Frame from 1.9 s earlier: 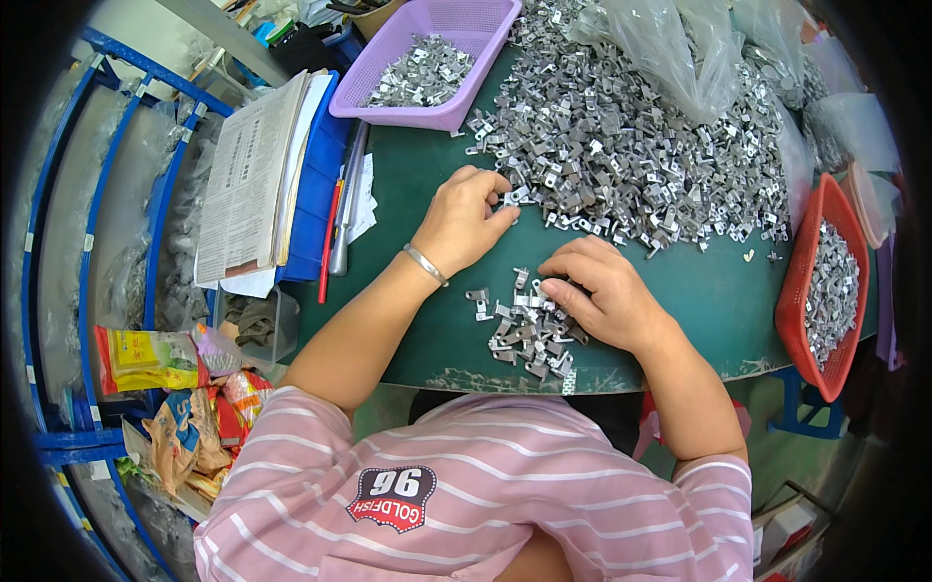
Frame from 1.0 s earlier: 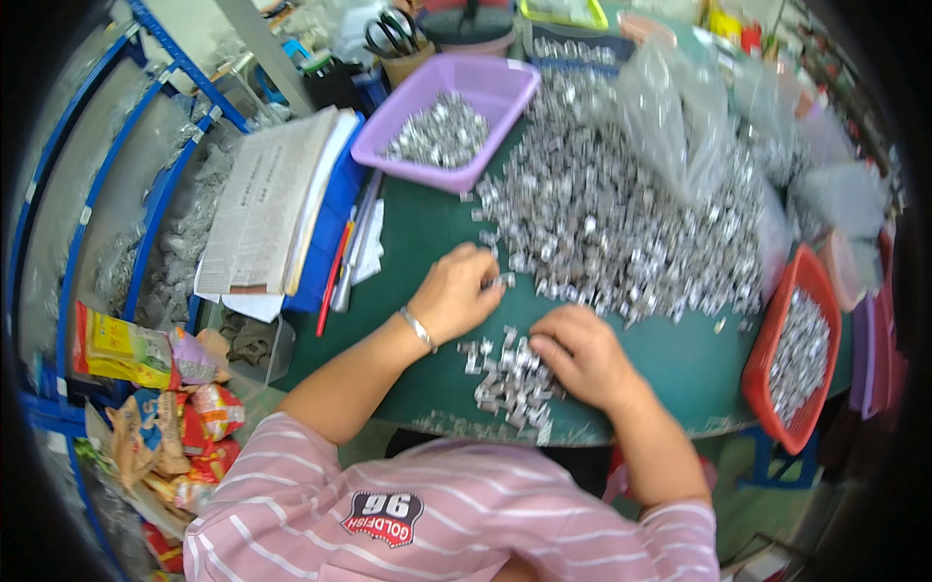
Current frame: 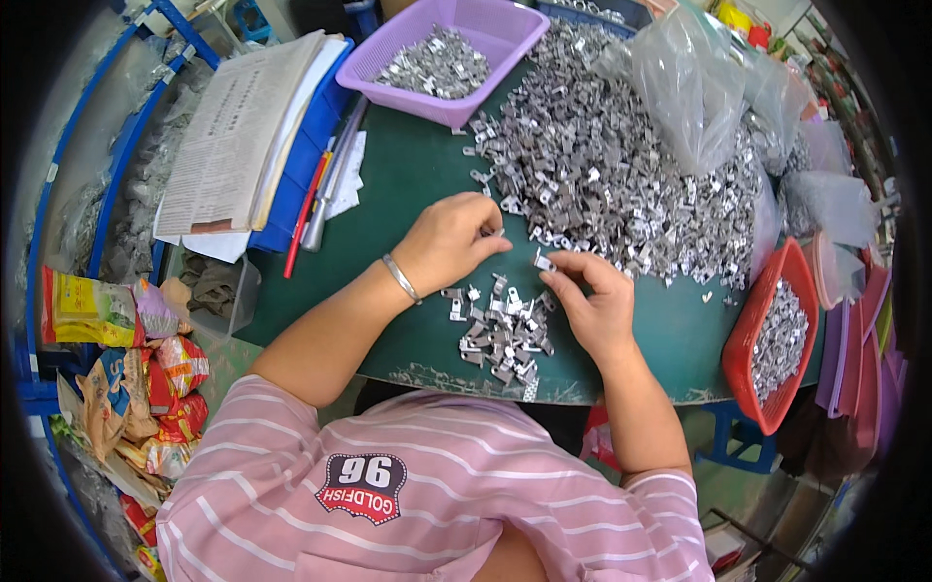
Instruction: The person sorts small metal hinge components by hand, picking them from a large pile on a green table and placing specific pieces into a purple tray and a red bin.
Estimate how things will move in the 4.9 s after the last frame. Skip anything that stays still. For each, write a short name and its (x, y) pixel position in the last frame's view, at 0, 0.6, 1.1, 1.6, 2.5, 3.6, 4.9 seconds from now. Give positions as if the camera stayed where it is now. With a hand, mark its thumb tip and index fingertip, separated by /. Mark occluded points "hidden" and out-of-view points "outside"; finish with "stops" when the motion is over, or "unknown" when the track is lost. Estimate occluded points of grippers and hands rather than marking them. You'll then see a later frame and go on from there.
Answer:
small metal hinge piece: (497, 233) (506, 269) hidden hidden hidden hidden hidden
small metal hinge piece: (543, 262) (517, 308) hidden hidden hidden hidden hidden
small metal hinge piece: hidden hidden (508, 204) (510, 210) (536, 258) hidden hidden
left hand: (502, 242)/(494, 227) (491, 268)/(504, 261) (498, 211)/(492, 201) (501, 212)/(488, 207) (527, 251)/(532, 244) (523, 279)/(532, 268) (529, 297)/(532, 283)
right hand: (545, 272)/(551, 259) (516, 320)/(520, 299) (522, 303)/(526, 294) (523, 300)/(526, 291) (535, 279)/(543, 247) (541, 299)/(541, 290) (565, 270)/(570, 254)

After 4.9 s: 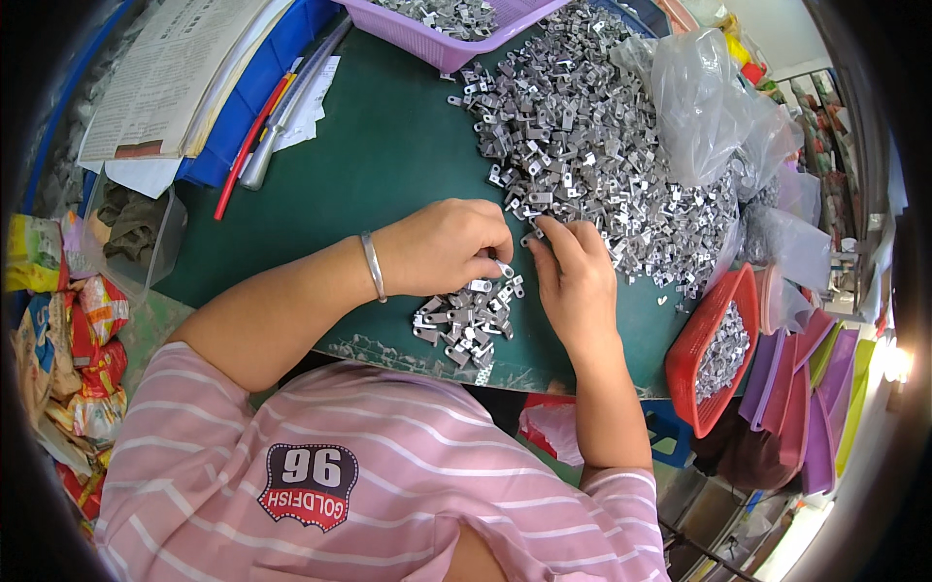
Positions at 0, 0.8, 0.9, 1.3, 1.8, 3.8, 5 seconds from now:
handful of metal hinge pieces: (467, 319) (467, 319) (467, 319) (467, 319) (467, 319) (499, 235) (566, 431)
left hand: (491, 273)/(497, 258) (496, 276)/(495, 273) (495, 279)/(494, 275) (496, 282)/(495, 280) (484, 270)/(502, 276) (421, 154)/(437, 112) (447, 268)/(467, 220)
right hand: (533, 250)/(542, 235) (537, 297)/(533, 289) (544, 276)/(541, 265) (587, 222)/(596, 216) (546, 215)/(559, 208) (533, 199)/(515, 181) (587, 428)/(574, 417)

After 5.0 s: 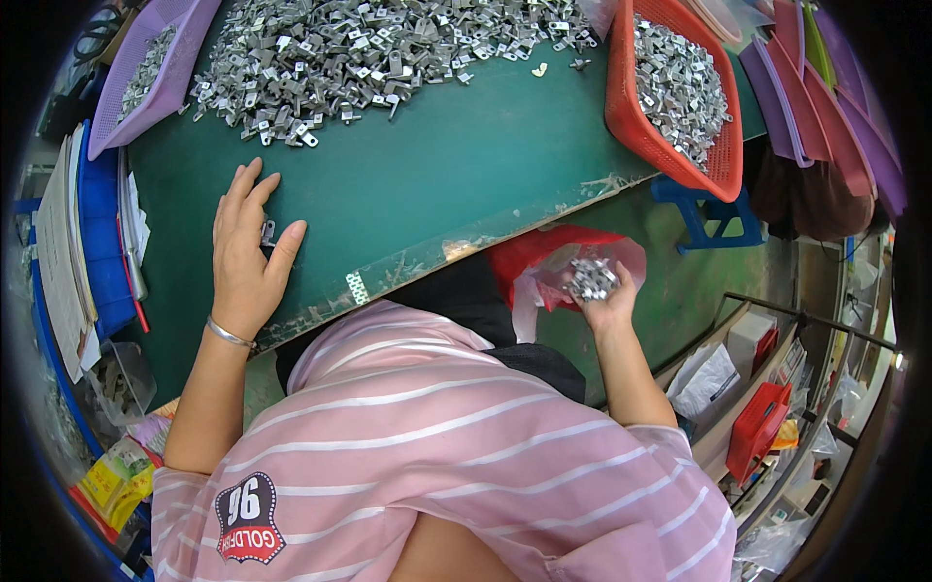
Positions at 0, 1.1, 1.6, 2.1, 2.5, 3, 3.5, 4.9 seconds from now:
small metal hinge piece: hidden (326, 127) (302, 153) (284, 198) (296, 204) hidden hidden hidden
left hand: (292, 225)/(273, 177) (329, 151)/(317, 126) (292, 165)/(292, 154) (264, 206)/(273, 190) (274, 209)/(286, 194) (286, 193)/(279, 172) (297, 152)/(285, 143) (303, 160)/(291, 143)
right hand: (618, 261)/(599, 256) (373, 133)/(372, 123) (372, 194)/(368, 183) (310, 162)/(296, 140) (337, 182)/(327, 167) (343, 142)/(332, 125) (347, 151)/(353, 132) (354, 122)/(334, 106)

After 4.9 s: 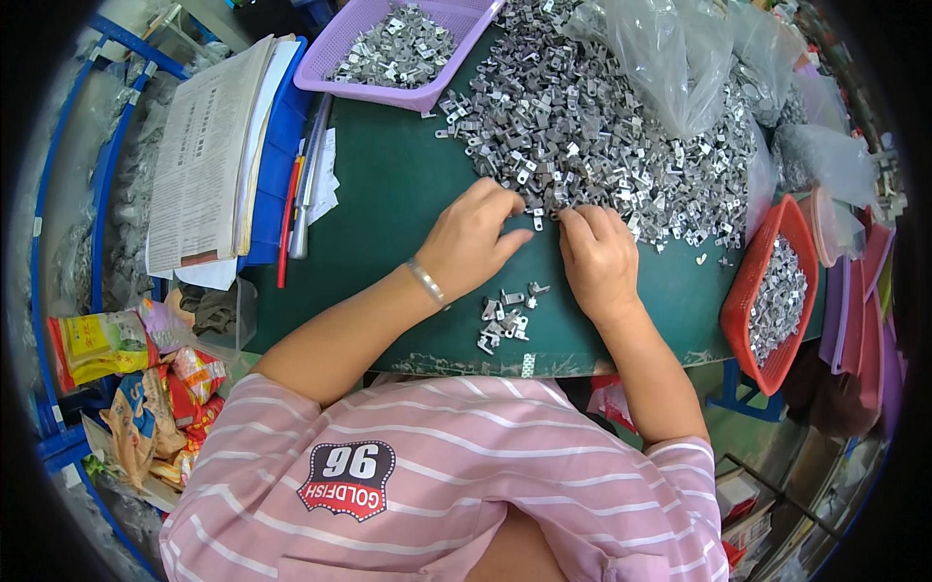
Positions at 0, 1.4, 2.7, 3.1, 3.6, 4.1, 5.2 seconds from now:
small metal hinge piece: (555, 215) (561, 257) hidden hidden hidden hidden hidden
small metal hinge piece: hidden hidden (527, 240) (528, 247) (529, 272) (518, 275) hidden
small metal hinge piece: hidden hidden hidden hidden hidden (563, 250) (567, 280)
left hand: (518, 236)/(516, 217) (496, 256)/(502, 241) (503, 237)/(513, 224) (521, 241)/(531, 226) (516, 268)/(519, 257) (504, 269)/(511, 254) (503, 213)/(500, 190)
right hand: (570, 231)/(566, 212) (568, 257)/(569, 247) (578, 268)/(574, 250) (568, 262)/(574, 258) (567, 276)/(565, 270) (570, 253)/(571, 248) (577, 295)/(576, 292)

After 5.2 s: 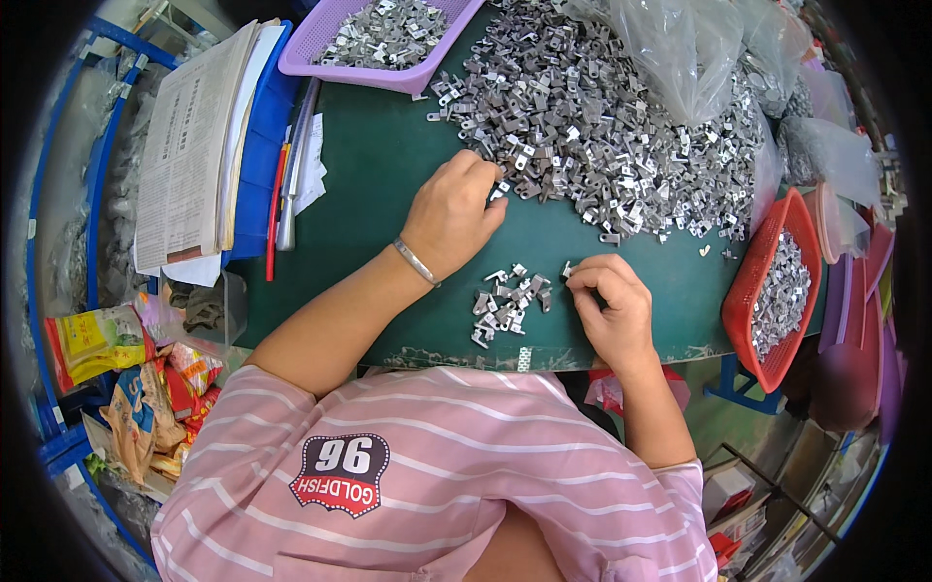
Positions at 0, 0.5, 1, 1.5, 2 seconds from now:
small metal hinge piece: (566, 271) (545, 296) hidden hidden hidden
small metal hinge piece: (499, 189) (508, 232) (516, 249) (521, 251) hidden
small metal hinge piece: hidden hidden (550, 189) (555, 243) hidden
left hand: (499, 200)/(497, 176) (502, 238)/(508, 227) (501, 251)/(507, 237) (508, 261)/(511, 239) (498, 248)/(501, 232)
right hand: (577, 286)/(575, 283) (561, 288)/(566, 283) (556, 195)/(562, 184) (570, 246)/(565, 235) (551, 211)/(550, 193)

